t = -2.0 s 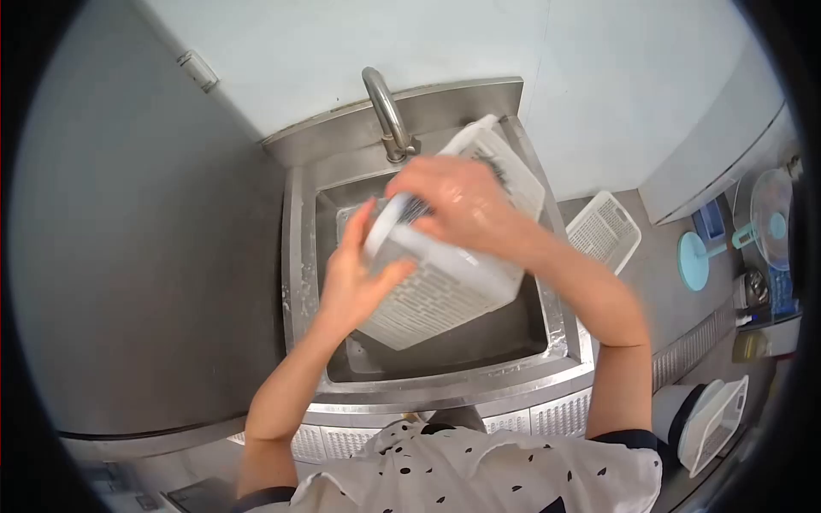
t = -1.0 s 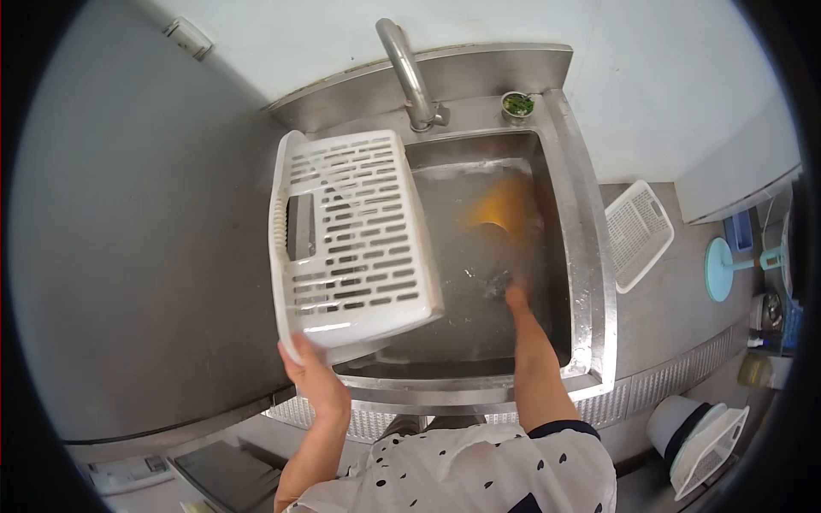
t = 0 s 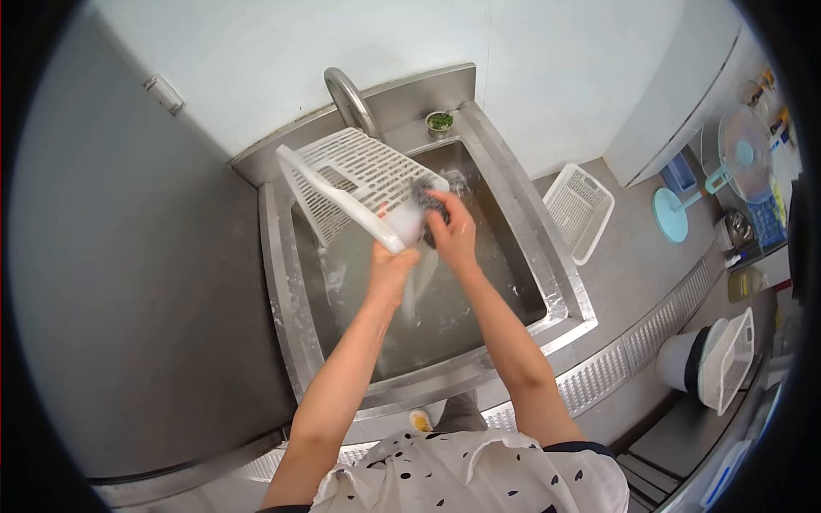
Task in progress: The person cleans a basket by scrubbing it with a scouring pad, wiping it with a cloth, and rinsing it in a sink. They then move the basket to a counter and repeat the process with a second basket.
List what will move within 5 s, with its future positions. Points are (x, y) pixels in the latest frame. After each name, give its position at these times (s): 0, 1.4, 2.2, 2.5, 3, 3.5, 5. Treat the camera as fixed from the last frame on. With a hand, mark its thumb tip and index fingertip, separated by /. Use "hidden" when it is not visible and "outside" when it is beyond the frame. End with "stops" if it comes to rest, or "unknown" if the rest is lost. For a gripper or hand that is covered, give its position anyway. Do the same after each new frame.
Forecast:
large white slotted plastic basket: (362, 205) (382, 240) (358, 276) (355, 279) (351, 245) (362, 255) (383, 278)
gray steel scouring pad: (431, 205) (453, 236) (421, 139) (325, 169) (309, 177) stops
orange cloth: (442, 211) (442, 211) (442, 211) (445, 210) (449, 210) (449, 236) (364, 258)
left hand: (415, 253)/(391, 210) (324, 275)/(311, 234) (272, 278)/(286, 265) (287, 289)/(292, 277) (294, 251)/(290, 248) (311, 284)/(290, 259) (327, 313)/(318, 294)
right hand: (431, 214)/(433, 195) (446, 206)/(452, 208) (429, 120)/(417, 123) (346, 147)/(338, 152) (449, 227)/(457, 196) (440, 245)/(439, 242) (368, 263)/(361, 255)

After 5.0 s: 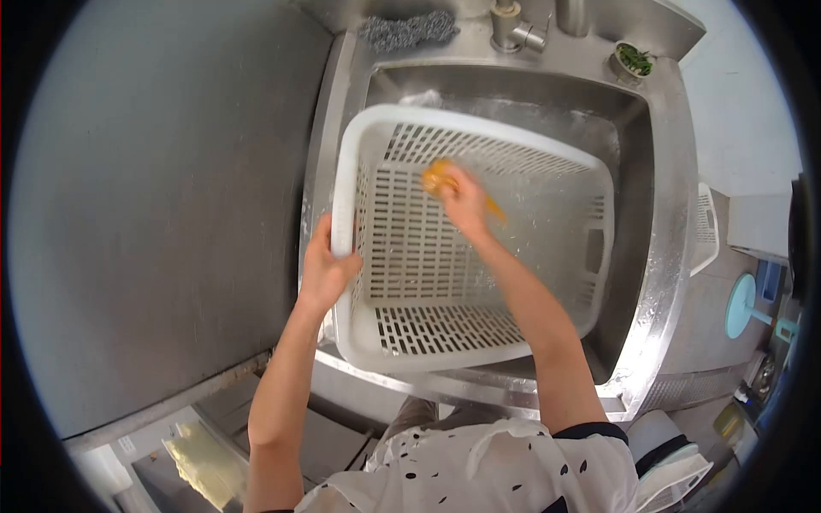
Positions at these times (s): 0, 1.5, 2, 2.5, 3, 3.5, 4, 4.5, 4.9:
large white slotted plastic basket: (462, 241) (466, 255) (473, 257) (425, 289) (316, 245) (320, 227) (362, 228) (573, 131) (596, 113)
orange cloth: (445, 182) (560, 228) (571, 48) (576, 34) stops
round metal drain plug: hidden hidden hidden hidden hidden hidden (611, 120) (650, 81) (650, 81)
left hand: (356, 258)/(354, 220) (356, 279)/(356, 246) (360, 281)/(362, 250) (313, 405)/(292, 349) (226, 496)/(171, 450) (194, 450)/(150, 399) (185, 410)/(151, 356) unknown
right hand: (447, 187)/(442, 171) (531, 239)/(539, 227) (607, 36)/(588, 30) (547, 229)/(553, 212) (504, 227)/(503, 217) (505, 224)/(505, 215) (635, 118)/(639, 109) (609, 152)/(614, 139) (551, 222)/(557, 215)

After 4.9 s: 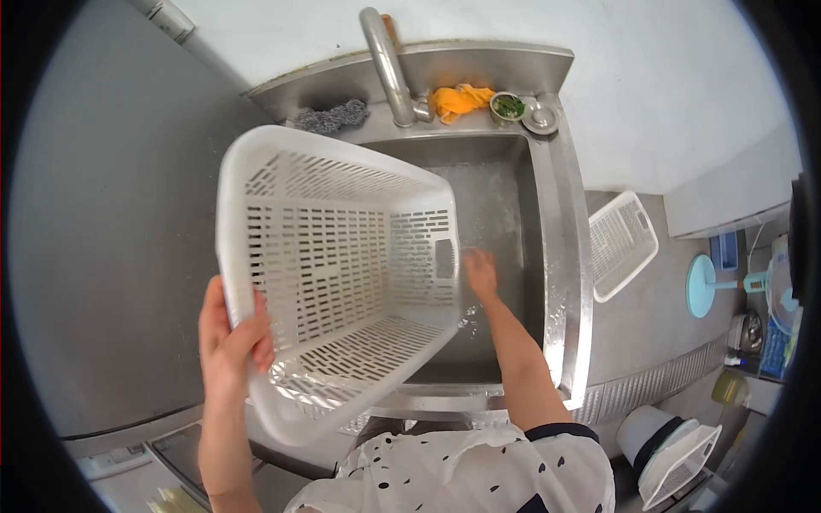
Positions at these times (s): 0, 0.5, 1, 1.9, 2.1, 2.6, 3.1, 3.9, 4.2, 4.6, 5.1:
large white slotted plastic basket: (336, 276) (343, 272) (291, 268) (282, 284) (284, 287) (286, 277) (286, 282) (304, 281) (271, 316) (299, 324) (429, 303)
left hand: (262, 321)/(248, 292) (265, 303)/(258, 265) (173, 390)/(155, 302) (221, 328)/(216, 305) (226, 327)/(219, 302) (228, 326)/(219, 298) (222, 323)/(216, 298) (157, 247)/(174, 248) (109, 316)/(124, 303) (149, 302)/(162, 288) (297, 257)/(307, 249)
right hand: (468, 258)/(477, 250) (451, 276)/(458, 265) (434, 266)/(439, 254) (439, 89)/(439, 90) (433, 104)/(432, 102) (444, 96)/(441, 104) (446, 116)/(453, 110) (483, 262)/(488, 245) (479, 246)/(484, 234) (526, 254)/(531, 230) (599, 325)/(625, 273)

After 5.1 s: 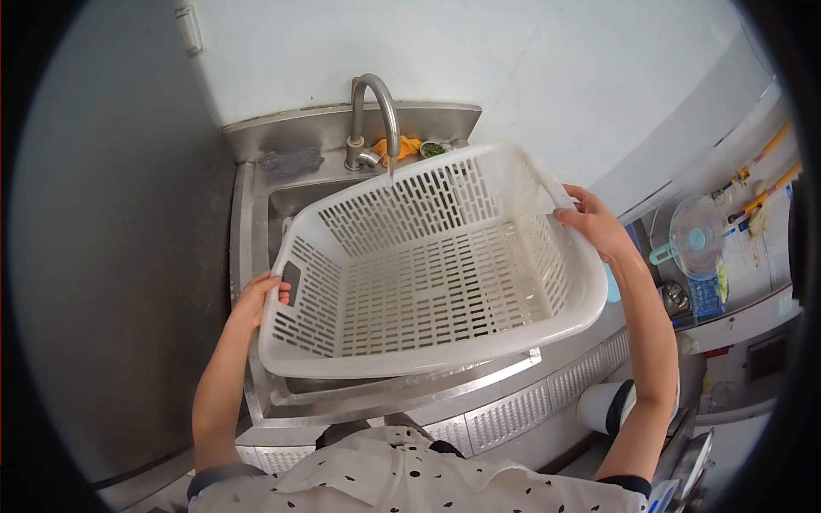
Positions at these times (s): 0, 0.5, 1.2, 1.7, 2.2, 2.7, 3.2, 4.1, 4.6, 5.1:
large white slotted plastic basket: (434, 267) (479, 272) (504, 301) (497, 280) (460, 278) (481, 280) (512, 269) (420, 276) (426, 270) (414, 268)
left hand: (276, 277)/(280, 273) (357, 244)/(357, 267) (399, 177)/(397, 184) (381, 192)/(382, 207) (372, 173)/(364, 178) (392, 176)/(392, 178) (389, 211)/(393, 195) (288, 237)/(294, 233) (266, 266)/(265, 264) (259, 265)/(258, 264)
right hand: (559, 214)/(557, 199) (584, 294)/(586, 255) (648, 335)/(643, 316) (627, 348)/(623, 322) (609, 355)/(605, 335) (623, 377)/(622, 351) (627, 384)/(627, 359) (572, 297)/(565, 288) (540, 246)/(530, 244) (542, 238)/(532, 237)

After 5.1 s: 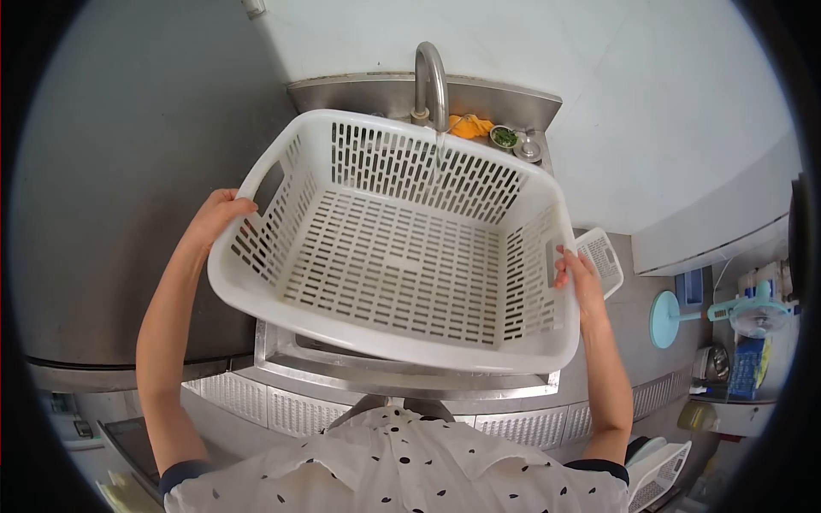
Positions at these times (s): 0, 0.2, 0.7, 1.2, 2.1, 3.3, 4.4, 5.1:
large white slotted plastic basket: (400, 246) (411, 235) (421, 225) (414, 237) (297, 250) (278, 261) (308, 245) (339, 260)
left hand: (253, 208)/(257, 209) (259, 223)/(264, 214) (296, 216)/(299, 209) (292, 215)/(295, 207) (177, 287)/(177, 282) (233, 369)/(216, 372) (309, 340)/(302, 352) (240, 213)/(233, 215)
right hand: (568, 252)/(559, 250) (570, 252)/(567, 244) (574, 265)/(578, 251) (573, 292)/(580, 277) (456, 231)/(455, 233) (415, 219)/(417, 216) (391, 284)/(401, 263) (426, 246)/(426, 217)

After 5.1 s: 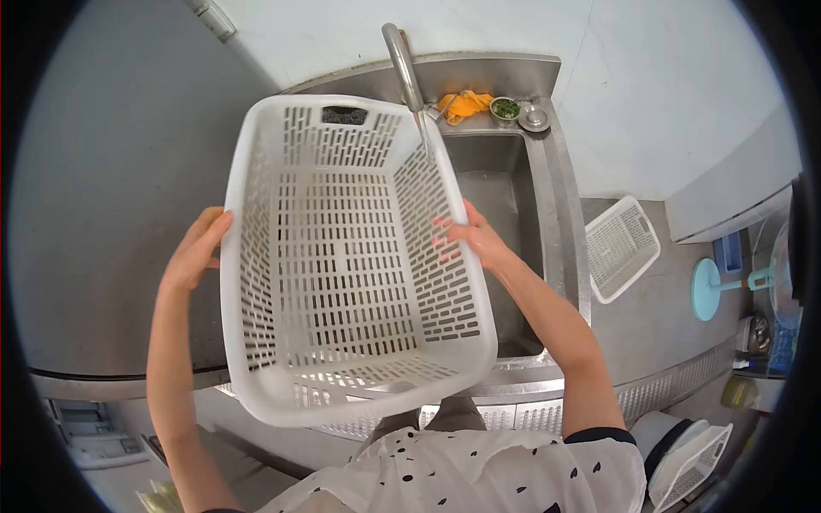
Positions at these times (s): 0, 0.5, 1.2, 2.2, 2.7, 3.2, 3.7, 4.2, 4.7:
large white slotted plastic basket: (349, 256) (355, 244) (348, 211) (417, 239) (420, 259) (370, 235) (415, 288) (409, 215) (383, 191)
left hand: (229, 215)/(228, 219) (281, 275)/(267, 250) (315, 282)/(290, 267) (374, 330)/(374, 320) (394, 319)/(399, 333) (339, 239)/(354, 216) (341, 309)/(350, 288) (340, 265)/(356, 260) (312, 186)/(345, 184)
right hand: (449, 231)/(446, 199) (418, 156)/(436, 148) (483, 239)/(485, 230) (551, 190)/(554, 173) (558, 239)/(566, 210) (449, 352)/(431, 333) (531, 394)/(540, 380) (453, 195)/(464, 183) (414, 127)/(419, 128)

